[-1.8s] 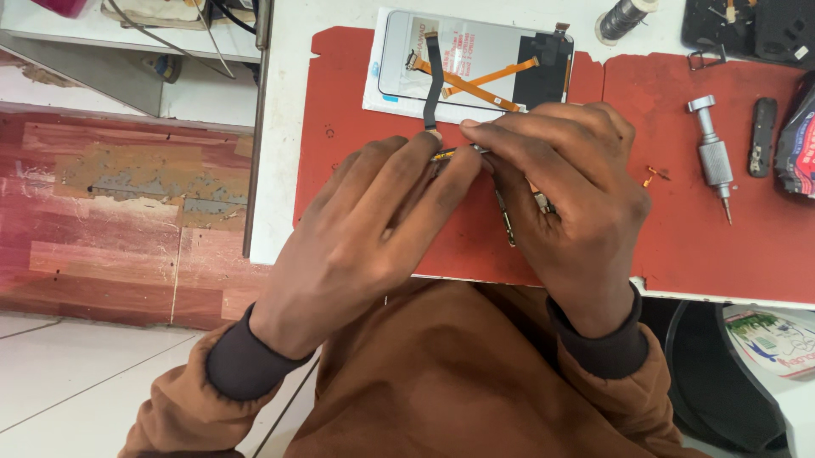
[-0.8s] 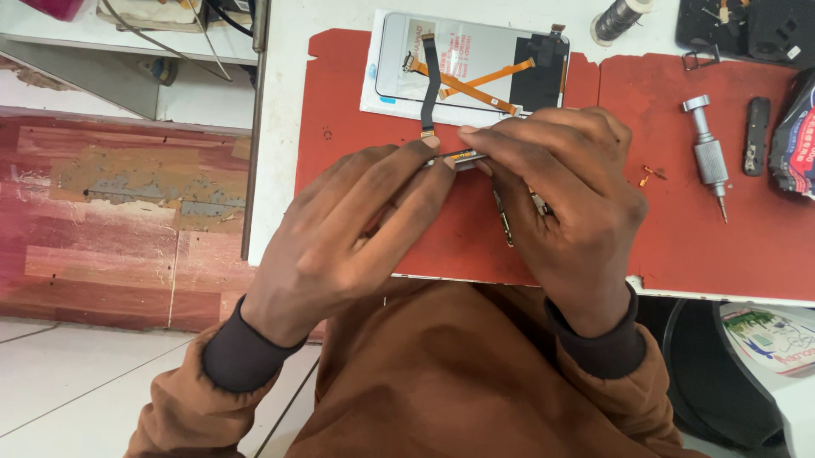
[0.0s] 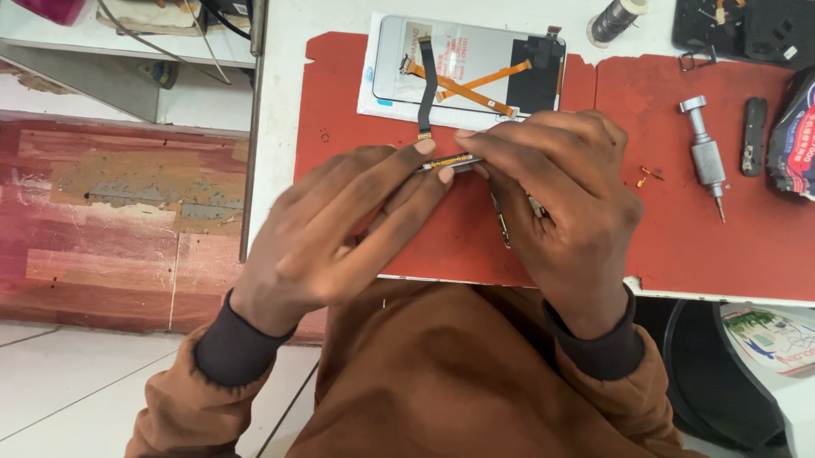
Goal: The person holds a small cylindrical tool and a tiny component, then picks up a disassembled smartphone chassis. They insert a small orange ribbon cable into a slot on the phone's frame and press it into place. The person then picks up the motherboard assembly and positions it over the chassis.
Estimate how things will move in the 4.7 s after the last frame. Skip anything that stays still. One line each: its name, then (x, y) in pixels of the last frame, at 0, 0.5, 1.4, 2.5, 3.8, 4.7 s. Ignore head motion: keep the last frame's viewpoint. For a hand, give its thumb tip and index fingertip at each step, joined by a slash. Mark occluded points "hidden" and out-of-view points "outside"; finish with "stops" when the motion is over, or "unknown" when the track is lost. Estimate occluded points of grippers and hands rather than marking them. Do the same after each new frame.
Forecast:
smartphone chassis: (458, 162) (456, 161) (468, 157) (476, 136) (478, 126) (467, 153)
phone motherboard: (532, 207) (532, 207) (532, 207) (532, 207) (530, 182) (526, 231)
left hand: (406, 198)/(431, 170) (390, 204)/(414, 169) (406, 192)/(423, 155) (409, 164)/(399, 125) (420, 149)/(405, 91) (422, 160)/(404, 109)
right hand: (482, 160)/(472, 136) (481, 158)/(475, 135) (493, 156)/(495, 114) (595, 215)/(553, 166) (586, 185)/(588, 161) (608, 213)/(616, 222)

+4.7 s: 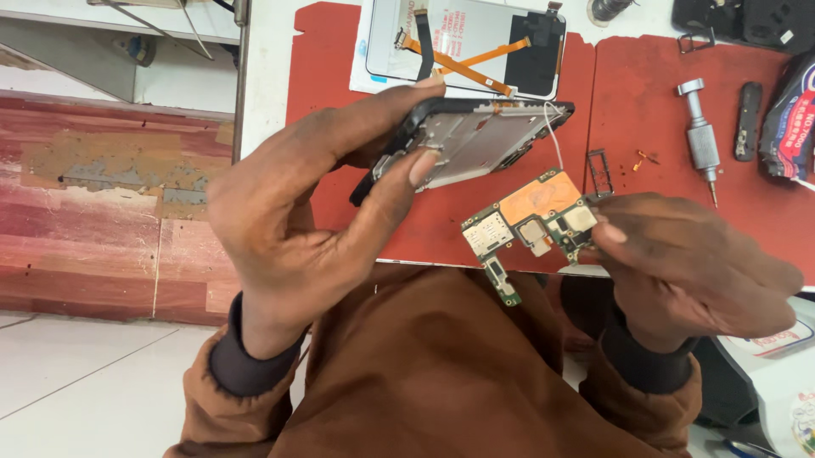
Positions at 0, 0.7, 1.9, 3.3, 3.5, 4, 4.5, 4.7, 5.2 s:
smartphone chassis: (469, 142) (435, 115) (416, 147) (418, 158) stops
phone motherboard: (530, 225) (542, 201) (473, 212) (463, 213) stops
tiny black phone component: hidden hidden (347, 179) (332, 181) (338, 178) (331, 170) (333, 180) stops
left hand: (420, 150)/(401, 95) (355, 85)/(357, 46) (356, 191)/(335, 158) (334, 204)/(313, 165) (338, 196)/(321, 155) (332, 182)/(336, 155) (329, 196)/(331, 164) stops
right hand: (611, 205)/(619, 215) (599, 201)/(634, 185) (518, 204)/(532, 189) (515, 201)/(525, 190) (512, 201)/(525, 191) stops

